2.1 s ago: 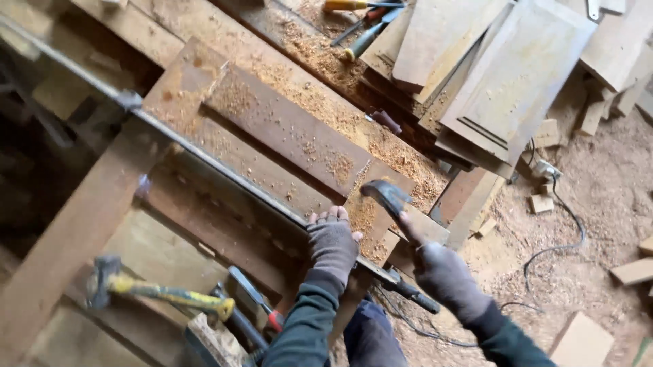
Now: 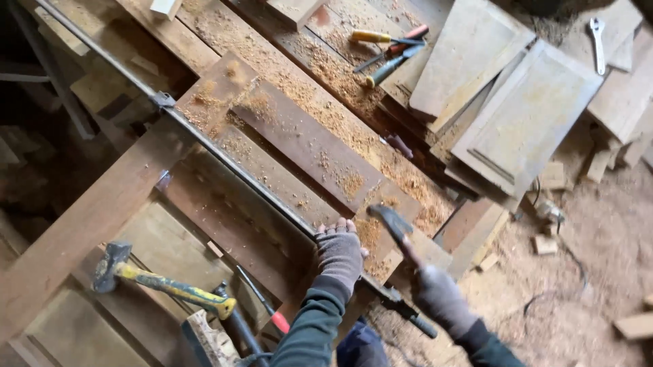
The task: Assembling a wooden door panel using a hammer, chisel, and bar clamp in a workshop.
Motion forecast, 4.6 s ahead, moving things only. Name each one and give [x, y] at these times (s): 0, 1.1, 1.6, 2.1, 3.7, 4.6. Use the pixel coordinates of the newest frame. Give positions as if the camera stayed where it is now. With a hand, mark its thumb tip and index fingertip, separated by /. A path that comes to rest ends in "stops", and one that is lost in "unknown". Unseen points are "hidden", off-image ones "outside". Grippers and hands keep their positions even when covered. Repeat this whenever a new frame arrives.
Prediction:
black claw hammer: [402, 240] [401, 241] [402, 237] [405, 240] [404, 239] [561, 313]
right hand: [421, 287]/[406, 245] [417, 272]/[405, 232] [418, 277]/[405, 241] [420, 278]/[405, 238] [422, 276]/[406, 241] [461, 298]/[492, 303]

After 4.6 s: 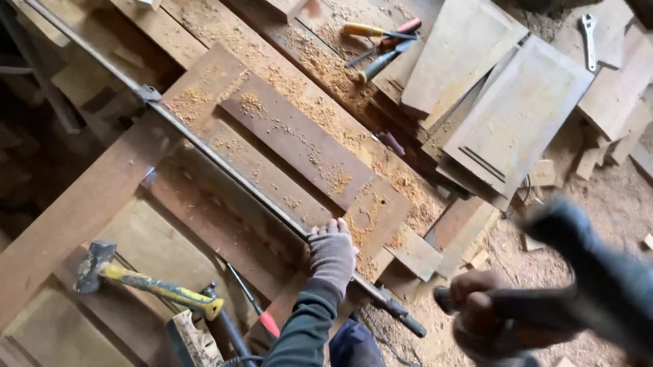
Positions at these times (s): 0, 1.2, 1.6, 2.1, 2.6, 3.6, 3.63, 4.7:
black claw hammer: [551, 304] [383, 206] [385, 211] stops
red-handled chisel: [257, 308] [257, 308] [241, 300] outside outside outside outside outside
small wooden peg: [219, 263] [219, 263] [218, 266] [216, 270] [306, 339] [322, 344] [322, 344] [323, 337]
left hand: [358, 247]/[339, 215] [256, 274]/[257, 270] [220, 259]/[211, 261] [222, 273]/[225, 258] [297, 332]/[299, 331] [320, 343]/[324, 341] stops
right hand: [453, 291]/[484, 296] [379, 225]/[376, 206] [250, 332]/[264, 310] outside/[345, 346] outside/[361, 356] outside/[338, 358] outside/[338, 358] outside/[344, 354]

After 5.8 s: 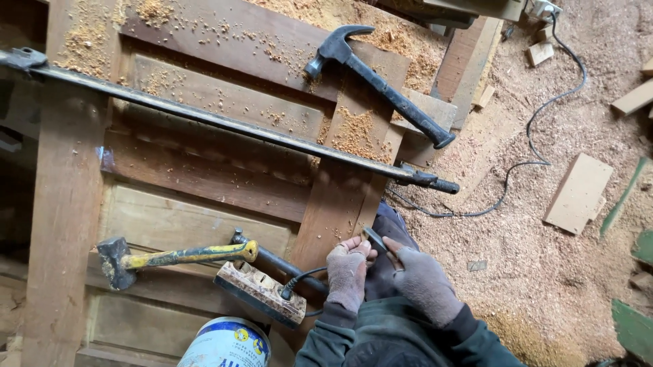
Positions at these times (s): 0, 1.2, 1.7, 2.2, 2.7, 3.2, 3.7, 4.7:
black claw hammer: [379, 85] [379, 85] [379, 85] [379, 85] [379, 85] [379, 85] [379, 85] [375, 71]
red-handled chisel: [400, 264] [396, 262] [400, 262] [400, 261] [396, 260] [390, 257] [316, 219] [311, 212]
small wooden peg: [363, 236] [363, 236] [364, 233] [364, 231] [362, 234] [362, 236] [323, 258] [367, 166]
left hand: [367, 240]/[369, 236] [367, 237]/[372, 236] [369, 237]/[372, 233] [368, 235]/[373, 234] [367, 237]/[372, 234] [366, 245]/[364, 243] [330, 267]/[319, 259] [374, 176]/[372, 169]
right hand: [394, 260]/[384, 237] [393, 269]/[381, 236] [394, 259]/[385, 239] [392, 257]/[386, 238] [391, 266]/[382, 236] [382, 255]/[377, 233] [317, 220]/[295, 186] [413, 108]/[418, 104]

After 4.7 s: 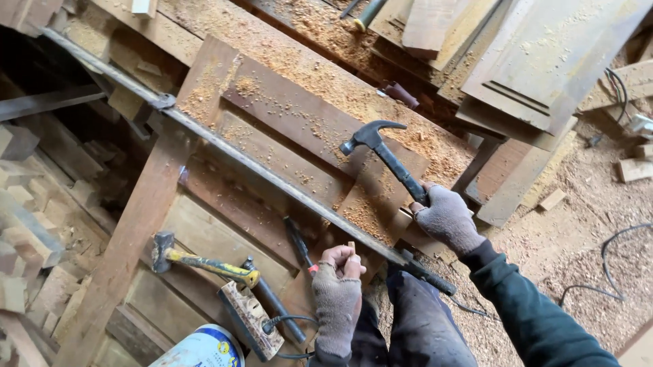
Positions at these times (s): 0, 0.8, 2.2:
black claw hammer: [394, 166] [507, 253] [429, 186]
small wooden peg: [351, 248] [389, 157] hidden
left hand: [354, 258]/[354, 252] [391, 160]/[389, 154] [406, 227]/[376, 197]
right hand: [417, 207]/[424, 204] [492, 289]/[499, 286] [444, 226]/[435, 180]

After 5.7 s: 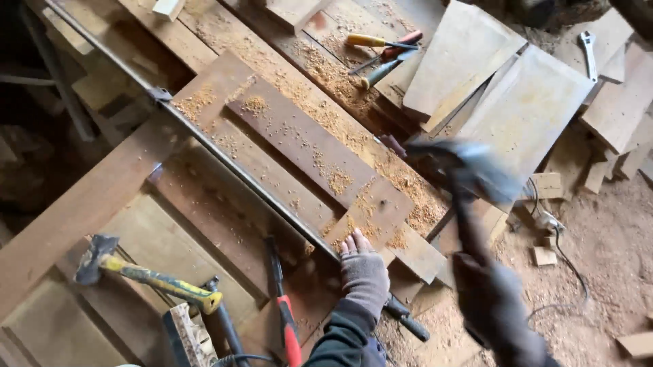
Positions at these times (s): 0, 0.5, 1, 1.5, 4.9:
black claw hammer: [467, 214] [434, 206] [413, 206] [407, 231] [369, 191]
right hand: [414, 273]/[406, 228] [440, 256]/[441, 202] [424, 256]/[423, 209] [422, 259]/[416, 219] outside

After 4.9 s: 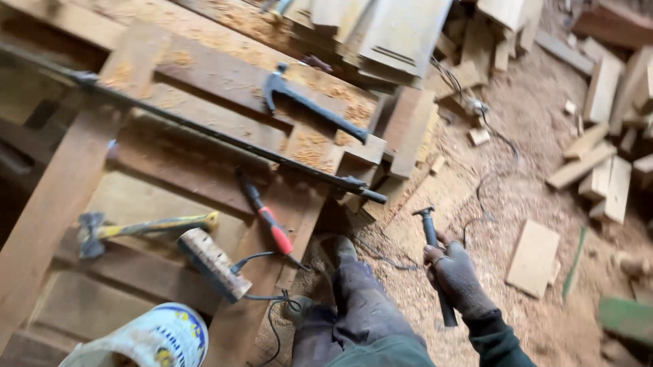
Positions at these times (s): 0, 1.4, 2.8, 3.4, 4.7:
black socket wrench handle: [435, 255] [415, 148] [422, 166] [394, 219] [426, 188]
right hand: [425, 246]/[429, 230] [402, 155]/[411, 156] [433, 164]/[421, 190] [372, 245]/[392, 216] [442, 193]/[460, 184]

